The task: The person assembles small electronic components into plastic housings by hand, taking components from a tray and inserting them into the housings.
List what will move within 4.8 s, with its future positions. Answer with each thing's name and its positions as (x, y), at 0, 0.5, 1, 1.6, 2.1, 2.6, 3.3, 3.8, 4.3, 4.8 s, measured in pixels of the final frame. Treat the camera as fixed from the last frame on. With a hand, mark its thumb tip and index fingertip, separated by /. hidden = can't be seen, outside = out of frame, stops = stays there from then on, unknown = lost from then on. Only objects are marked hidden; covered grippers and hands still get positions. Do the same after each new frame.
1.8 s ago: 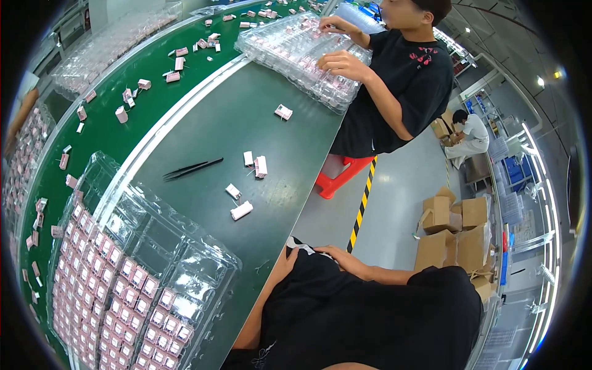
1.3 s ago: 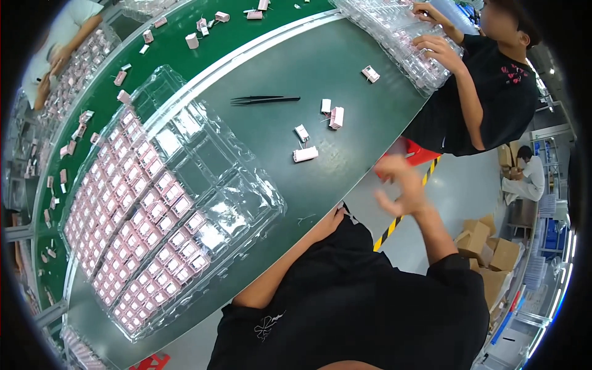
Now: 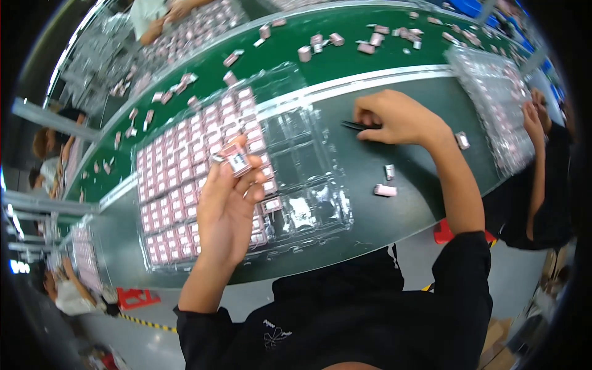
black tweezers: (364, 126) (338, 161) (315, 187) (331, 201) (330, 192) (328, 181) (324, 180) (318, 204) (302, 225) (309, 204)
pink housing with battery: (237, 160) (277, 182) (289, 193) (292, 198) (297, 196) (304, 205) (283, 188) (275, 186) (279, 187) (285, 182)
left hand: (222, 164)/(239, 138) (274, 186)/(275, 158) (286, 206)/(290, 172) (287, 202)/(297, 179) (288, 193)/(300, 175) (295, 203)/(306, 187) (292, 197)/(288, 168) (278, 185)/(281, 169) (281, 191)/(276, 159) (289, 196)/(281, 156)
right hand: (364, 133)/(367, 120) (331, 173)/(323, 157) (321, 191)/(322, 176) (322, 198)/(339, 200) (344, 95)/(334, 100) (308, 195)/(287, 185) (315, 184)/(298, 166) (320, 197)/(298, 175) (314, 200)/(295, 186) (314, 194)/(299, 177)

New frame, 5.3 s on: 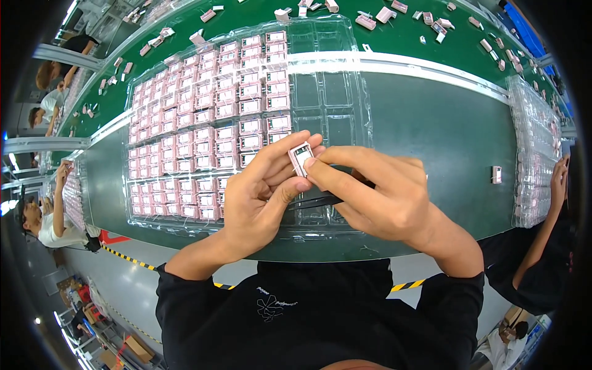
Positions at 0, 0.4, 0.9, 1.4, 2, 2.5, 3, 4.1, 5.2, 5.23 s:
black tweezers: (319, 201) (348, 164) (329, 181) (309, 195) (293, 209) hidden hidden (431, 169) (380, 144) (376, 144)
pink housing with battery: (302, 160) (300, 177) (291, 178) (288, 204) (281, 201) hidden hidden hidden (285, 195) (285, 195)
pink housing with battery: (417, 202) (417, 202) (417, 202) (417, 202) (417, 202) (417, 202) (417, 202) (407, 172) (289, 139) (288, 140)
left hand: (302, 179)/(305, 131) (302, 186)/(310, 154) (208, 143)/(192, 92) (234, 138)/(242, 115) (249, 142)/(258, 129) (225, 142)/(229, 130) (242, 135)/(249, 116) (292, 190)/(295, 177) (301, 154)/(291, 120) (301, 154)/(288, 122)
right hand: (340, 179)/(323, 166) (315, 183)/(318, 156) (306, 187)/(305, 167) (303, 199)/(308, 184) (306, 213)/(297, 198) (282, 197)/(287, 190) (300, 181)/(300, 165) (411, 179)/(419, 167) (352, 160)/(355, 108) (352, 157)/(356, 110)

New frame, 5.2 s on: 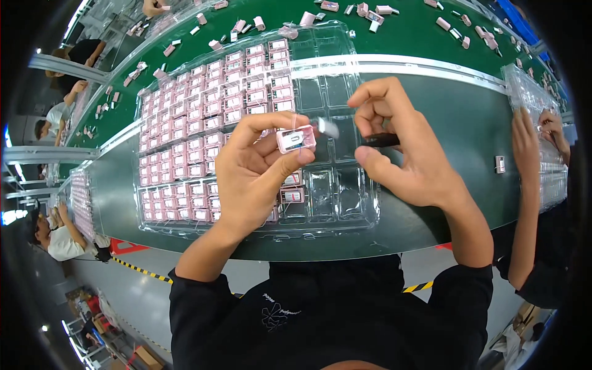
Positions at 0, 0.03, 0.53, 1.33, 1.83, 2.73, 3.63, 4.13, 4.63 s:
black tweezers: (381, 140) (378, 140) (345, 154) (346, 173) (358, 158) (379, 130) (356, 238) (362, 201) (363, 169)
pink housing with battery: (296, 139) (295, 139) (298, 151) (296, 153) (296, 169) (315, 153) (306, 155) (306, 146) (309, 151)
left hand: (307, 154)/(296, 122) (308, 154)/(294, 124) (304, 157)/(290, 141) (304, 159)/(288, 145) (307, 175)/(290, 159) (320, 160)/(329, 130) (306, 158)/(311, 120) (307, 161)/(312, 117) (314, 161)/(315, 123)
right hand: (356, 156)/(355, 107) (357, 154)/(357, 109) (336, 162)/(351, 143) (329, 175)/(339, 162) (402, 60)/(395, 59) (337, 142)/(335, 126) (339, 180)/(328, 169) (340, 167)/(321, 152) (336, 164)/(330, 145)

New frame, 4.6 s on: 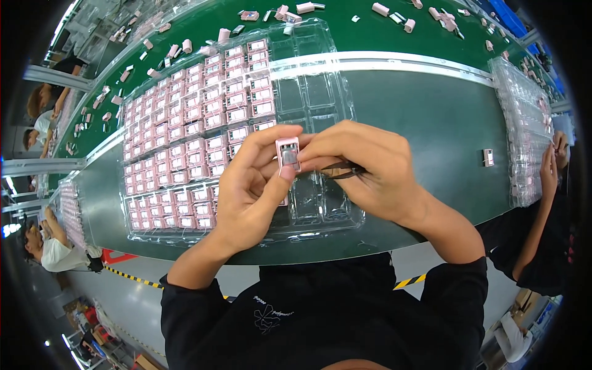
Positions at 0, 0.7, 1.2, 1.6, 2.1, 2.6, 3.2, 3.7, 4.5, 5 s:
black tweezers: (344, 170) (356, 139) (356, 152) (316, 118) (306, 113) (283, 200) (489, 146) (497, 176) (374, 152) (374, 121)
pink housing with battery: (289, 154) (262, 135) (293, 135) (300, 136) (299, 128) (277, 212) hidden hidden (277, 215) (277, 215)
pink housing with battery: (487, 157) (487, 157) (487, 157) (487, 157) (487, 157) (487, 157) (487, 157) (458, 151) (348, 138) (282, 126)
left hand: (293, 165)/(293, 125) (276, 152)/(254, 112) (244, 149)/(238, 94) (245, 135)/(237, 119) (236, 119)/(234, 109) (240, 115)/(239, 106) (232, 131)/(237, 121) (270, 142)/(280, 131) (301, 161)/(298, 114) (284, 136)/(278, 103)
right hand: (316, 167)/(309, 148) (314, 154)/(309, 132) (315, 152)/(315, 142) (309, 141)/(309, 111) (306, 146)/(302, 118) (281, 217)/(299, 199) (474, 137)/(479, 136) (495, 174)/(504, 166) (349, 152)/(354, 132) (340, 129)/(340, 104)

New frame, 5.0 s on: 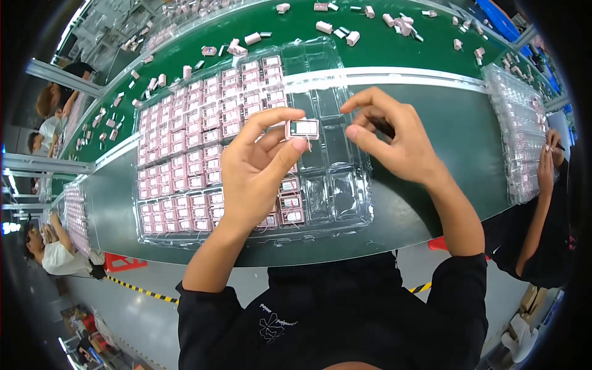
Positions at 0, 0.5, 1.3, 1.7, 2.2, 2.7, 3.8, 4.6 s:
black tweezers: (381, 127) (350, 136) (359, 132) (360, 132) (361, 160) (334, 214) (325, 227) (390, 121)
pink housing with battery: (302, 129) (306, 133) (310, 138) (310, 137) (318, 140) (317, 199) (321, 213) (323, 209)
left hand: (304, 139)/(298, 110) (304, 134)/(304, 110) (302, 136)/(315, 115) (302, 135)/(316, 114) (317, 149)/(308, 127) (248, 116)/(258, 93) (262, 126)/(271, 108) (280, 141)/(285, 125)
right hand: (352, 134)/(352, 113) (348, 143)/(350, 126) (351, 137)/(354, 122) (351, 137)/(353, 122) (345, 157)/(345, 130) (340, 210)/(342, 189) (336, 225)/(323, 210) (410, 96)/(407, 90)

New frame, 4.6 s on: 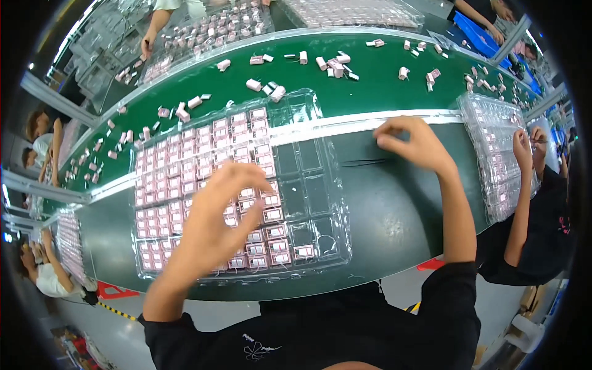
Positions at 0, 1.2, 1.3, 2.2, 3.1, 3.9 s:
bunch of pink housings with batteries: hidden (372, 71) (397, 83) (435, 161) stops
bunch of pink housings with batteries: hidden hidden hidden (406, 70) (442, 96) (457, 158)
left hand: (263, 196)/(268, 182) (366, 72)/(366, 63) (393, 82)/(397, 74) (410, 84)/(401, 54) (437, 96)/(435, 85) (378, 48)/(373, 32)
right hand: (385, 137)/(383, 130) (371, 128)/(374, 125) (352, 156)/(361, 153) (316, 196)/(322, 193) (324, 193)/(324, 184) (327, 196)/(324, 186)

